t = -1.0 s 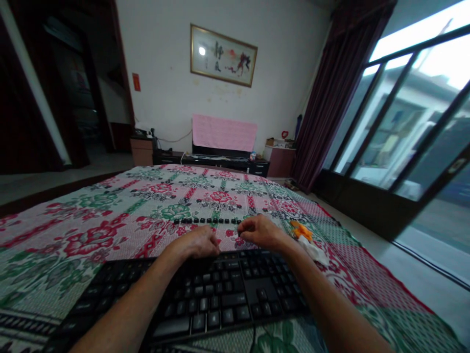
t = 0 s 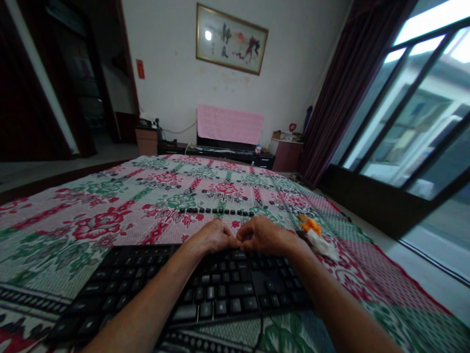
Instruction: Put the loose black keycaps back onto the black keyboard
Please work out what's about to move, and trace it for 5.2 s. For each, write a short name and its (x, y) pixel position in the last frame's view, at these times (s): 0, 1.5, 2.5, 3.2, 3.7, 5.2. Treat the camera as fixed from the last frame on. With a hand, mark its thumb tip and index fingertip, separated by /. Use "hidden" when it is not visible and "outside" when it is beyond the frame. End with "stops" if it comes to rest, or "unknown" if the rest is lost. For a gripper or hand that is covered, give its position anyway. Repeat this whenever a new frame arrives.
black keyboard: (192, 284) (199, 274) (201, 271) (203, 262) stops
black keycap: (239, 243) (236, 235) (234, 235) (235, 232) (239, 235) (237, 237)
left hand: (241, 244)/(232, 249) (229, 238)/(230, 241) (230, 234)/(233, 237) (231, 229)/(232, 231) (240, 232)/(237, 232) (235, 233)/(235, 236)
right hand: (247, 247)/(240, 245) (245, 237)/(236, 238) (246, 236)/(239, 236) (244, 233)/(242, 236) (246, 233)/(243, 234) (247, 236)/(241, 235)

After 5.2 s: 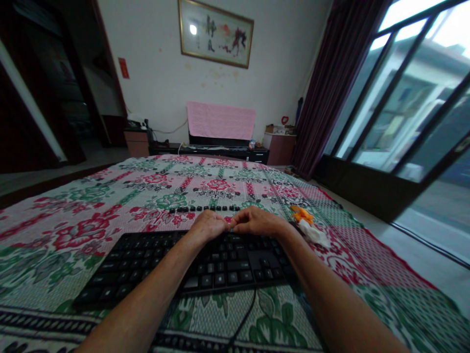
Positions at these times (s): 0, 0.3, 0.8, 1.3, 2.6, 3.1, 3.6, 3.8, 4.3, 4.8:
black keycap: (237, 209) (237, 209) (237, 209) (238, 208) (224, 231) stops
left hand: (226, 228)/(227, 232) (228, 229)/(227, 232) (218, 223)/(221, 224) (203, 223)/(204, 226) (222, 229)/(217, 234) (220, 232)/(217, 235) stops
right hand: (237, 231)/(232, 230) (238, 231)/(232, 229) (251, 206)/(246, 204) (242, 208)/(239, 211) (229, 233)/(227, 232) (230, 232)/(226, 231) (229, 234)/(228, 231) (229, 233)/(229, 232) (229, 233)/(226, 231) (230, 232)/(225, 231)

